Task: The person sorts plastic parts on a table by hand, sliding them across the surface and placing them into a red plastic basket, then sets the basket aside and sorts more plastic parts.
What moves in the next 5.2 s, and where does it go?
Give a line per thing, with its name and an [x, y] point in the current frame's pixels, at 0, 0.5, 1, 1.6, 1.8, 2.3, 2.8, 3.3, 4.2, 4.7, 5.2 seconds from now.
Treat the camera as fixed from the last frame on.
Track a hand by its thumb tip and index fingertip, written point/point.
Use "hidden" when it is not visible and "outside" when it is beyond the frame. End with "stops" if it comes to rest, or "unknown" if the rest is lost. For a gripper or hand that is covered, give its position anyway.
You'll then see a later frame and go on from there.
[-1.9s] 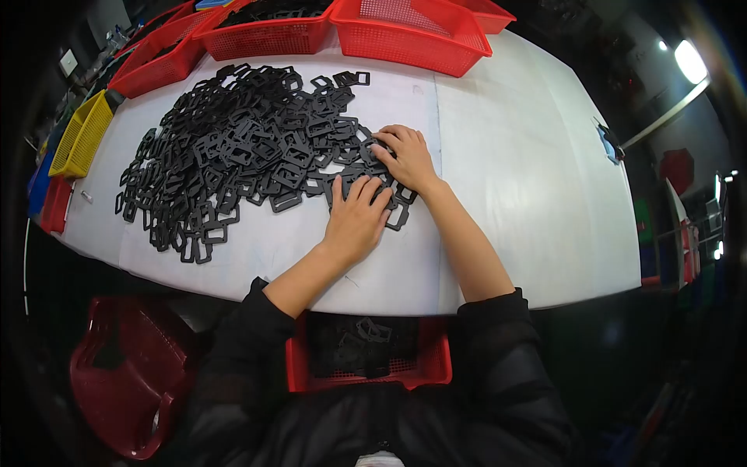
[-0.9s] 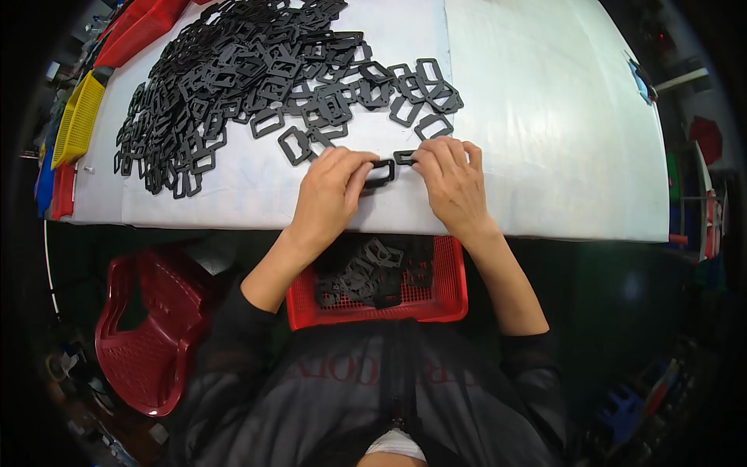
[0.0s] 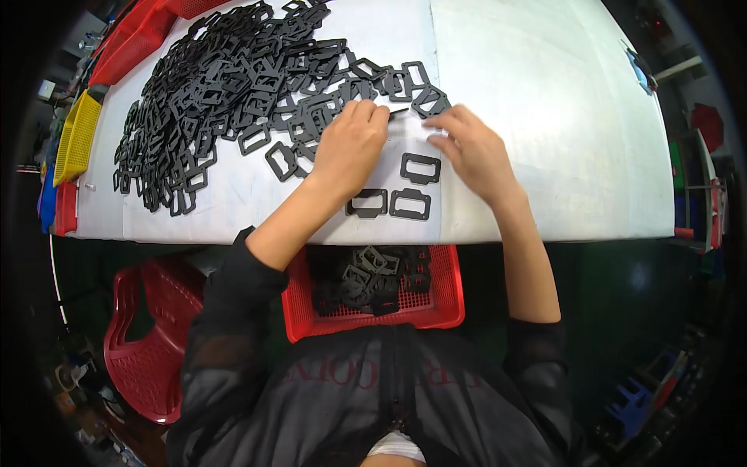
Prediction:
black plastic frame: [431, 103] [447, 118] [450, 150] hidden hidden hidden hidden hidden hidden hidden hidden
black plastic frame: hidden hidden hidden hidden hidden hidden [353, 193] [352, 193] [313, 179] [306, 176] [306, 176]
black plastic frame: hidden hidden hidden hidden hidden hidden [320, 180] [289, 175] [279, 177] stops
left hand: [378, 131]/[381, 116] [415, 96]/[399, 79] [386, 106]/[388, 97] [366, 216]/[371, 203] [316, 198]/[316, 184] [319, 183]/[299, 150] [338, 205]/[329, 176] [267, 165]/[272, 150] [302, 166]/[305, 154] [405, 129]/[407, 109] [383, 88]/[366, 73]
right hand: [435, 141]/[429, 129] [452, 120]/[452, 111] [445, 115]/[448, 111] [407, 220]/[407, 207] [382, 209]/[382, 192] [317, 146]/[300, 126] [389, 169]/[382, 143] [404, 165]/[397, 150] [371, 148]/[381, 130] [435, 160]/[438, 149] [422, 89]/[420, 74]

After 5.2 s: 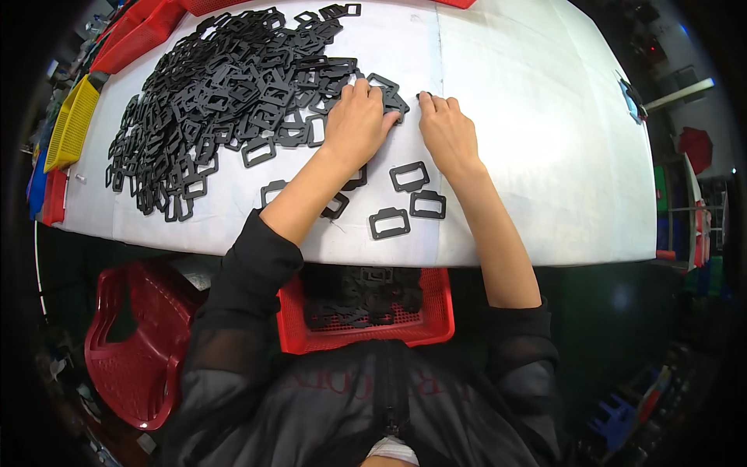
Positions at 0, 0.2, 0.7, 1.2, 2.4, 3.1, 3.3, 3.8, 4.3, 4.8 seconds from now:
black plastic frame: [425, 98] [432, 146] hidden hidden hidden hidden hidden hidden hidden hidden
black plastic frame: hidden hidden hidden hidden [364, 206] [342, 209] stops
black plastic frame: hidden hidden hidden hidden hidden [423, 117] [423, 122] [415, 173] stops
left hand: [391, 113]/[376, 97] [377, 113]/[370, 101] [325, 191]/[325, 162] [336, 264]/[345, 247] [365, 214]/[369, 189] [353, 186]/[352, 153] [359, 137]/[354, 116] [380, 124]/[372, 112] [374, 126]/[367, 124] [372, 89]/[367, 84]
right hand: [427, 116]/[426, 101] [444, 139]/[437, 134] [393, 190]/[411, 157] [393, 286]/[394, 258] [317, 108]/[308, 83] [401, 175]/[410, 145] [416, 137]/[428, 122] [437, 119]/[429, 113] [434, 125]/[433, 118] [450, 113]/[444, 107]

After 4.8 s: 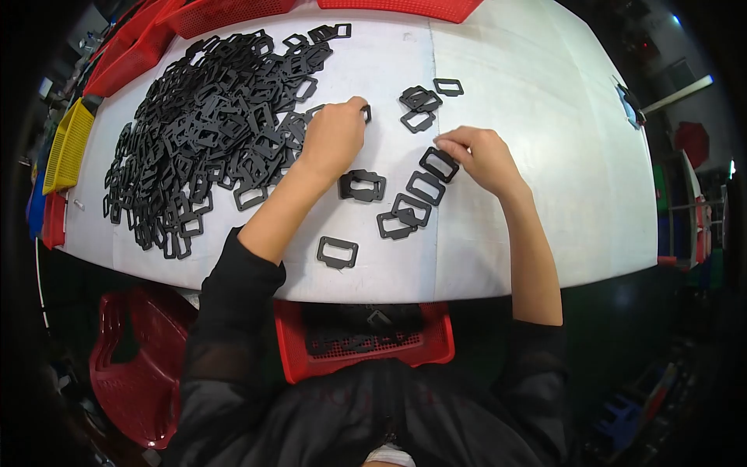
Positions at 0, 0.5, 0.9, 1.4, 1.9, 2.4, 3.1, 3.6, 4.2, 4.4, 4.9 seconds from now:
black plastic frame: [448, 86] [448, 86] [448, 86] [447, 85] [435, 118] hidden hidden hidden hidden hidden hidden
black plastic frame: hidden hidden hidden hidden hidden hidden hidden [390, 241] [403, 265] stops
black plastic frame: hidden hidden hidden hidden hidden hidden hidden [339, 197] [324, 245] [324, 250] [326, 263]
black plastic frame: hidden hidden hidden hidden hidden hidden hidden [371, 219] [371, 219] [372, 221] [335, 250]
left hand: [364, 121]/[359, 115] [419, 130]/[410, 119] [375, 126]/[371, 126] [358, 129]/[356, 126] [353, 174]/[359, 156] [361, 267]/[364, 235] [277, 173]/[253, 151] [327, 213]/[330, 182] [308, 246]/[319, 231] [344, 237]/[353, 218] [335, 202]/[333, 183]
right hand: [446, 143]/[439, 136] [449, 108]/[450, 104] [442, 111]/[442, 106] [442, 96]/[441, 84] [429, 100]/[427, 88] [381, 244]/[378, 216] [278, 142]/[278, 121] [405, 161]/[405, 143] [408, 257]/[411, 238] [414, 209]/[426, 190] [386, 203]/[395, 195]

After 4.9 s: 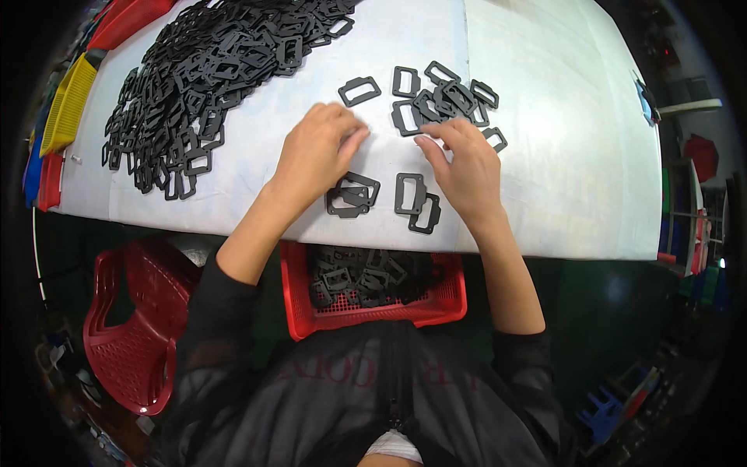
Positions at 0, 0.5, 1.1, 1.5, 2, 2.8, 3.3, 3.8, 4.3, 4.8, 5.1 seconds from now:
black plastic frame: [407, 118] [387, 139] [379, 150] [379, 150] hidden hidden hidden hidden hidden hidden hidden
black plastic frame: [360, 90] [353, 123] hidden hidden hidden hidden hidden hidden hidden hidden hidden
black plastic frame: [494, 141] [494, 141] [494, 141] [494, 141] [497, 146] [446, 167] stops
black plastic frame: hidden hidden hidden hidden hidden hidden [483, 128] [461, 142] stops
left hand: [364, 137]/[363, 117] [354, 106]/[361, 98] [398, 86]/[399, 70] [370, 130]/[387, 109] [438, 153]/[451, 136] [458, 86]/[456, 71] [430, 74]/[430, 72] [451, 95]/[457, 78] [456, 84]/[461, 65] [439, 75]/[445, 69] [405, 67]/[402, 67]
right hand: [418, 142]/[427, 136] [410, 133]/[413, 130] [436, 117]/[446, 107] [404, 156]/[414, 121] [476, 184]/[485, 158] [473, 126]/[483, 126] [497, 126]/[497, 113] [484, 71]/[489, 70] [483, 69]/[489, 64] [490, 111]/[501, 96] [494, 103]/[503, 96]

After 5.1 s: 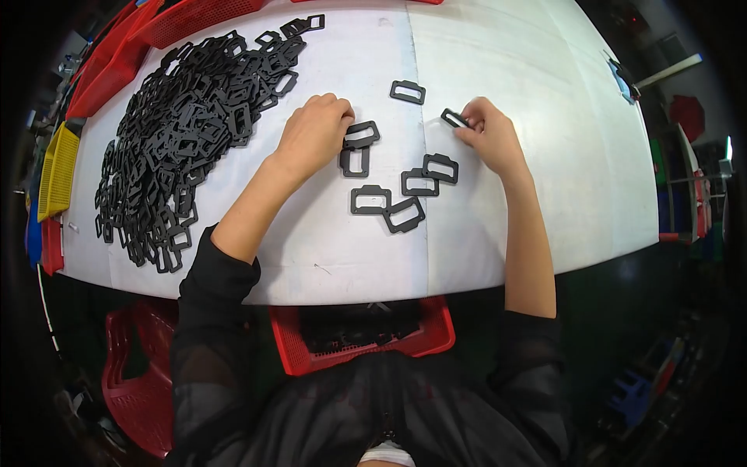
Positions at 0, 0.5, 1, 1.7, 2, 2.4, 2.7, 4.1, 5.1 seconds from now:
black plastic frame: hidden hidden hidden hidden hidden [273, 211] [290, 213] [311, 260] [311, 260]
left hand: [349, 117]/[348, 116] [388, 168]/[395, 151] [215, 285]/[213, 271] [171, 222]/[161, 216] [245, 202]/[232, 183] [266, 220]/[259, 192] [285, 230]/[284, 212] [349, 162]/[348, 137] [343, 160]/[338, 155]
right hand: [450, 133]/[461, 120] [390, 201]/[413, 152] [358, 339]/[352, 315] [210, 261]/[178, 228] [277, 229]/[252, 185] [369, 207]/[367, 171] [327, 205]/[328, 168] [385, 149]/[385, 132] [399, 142]/[372, 116]

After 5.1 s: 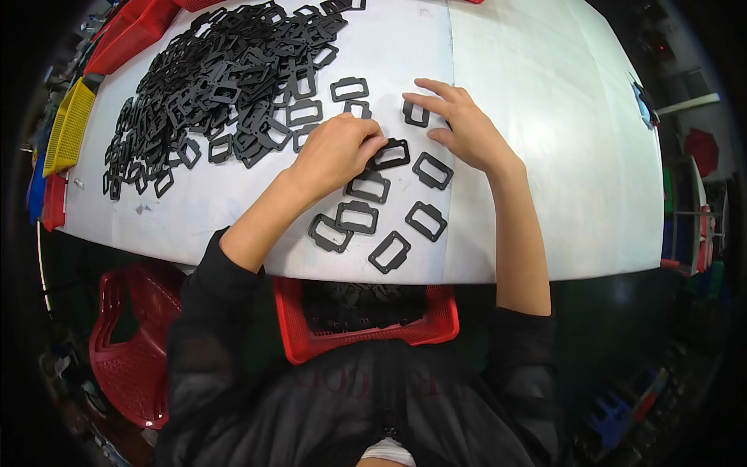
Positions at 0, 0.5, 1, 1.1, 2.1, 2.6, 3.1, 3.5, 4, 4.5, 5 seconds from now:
red plastic basket: [366, 315] [366, 315] [366, 315] [366, 315] [366, 315] [366, 315] [361, 305] [360, 320] [367, 312] [326, 310] [350, 334]
left hand: [378, 137]/[373, 131] [365, 133]/[352, 123] [353, 129]/[350, 126] [352, 130]/[347, 126] [383, 197]/[380, 156] [348, 320]/[360, 304] [303, 318]/[298, 286] [302, 334]/[297, 297] [306, 321]/[303, 292] [278, 306]/[265, 286] [320, 215]/[322, 188]
right hand: [434, 128]/[412, 99] [431, 117]/[419, 106] [355, 97]/[355, 76] [361, 88]/[364, 69] [390, 184]/[396, 149] [385, 320]/[387, 303] [433, 314]/[432, 295] [436, 342]/[437, 328] [347, 17]/[348, 1] [317, 44]/[317, 37] [372, 129]/[369, 112]

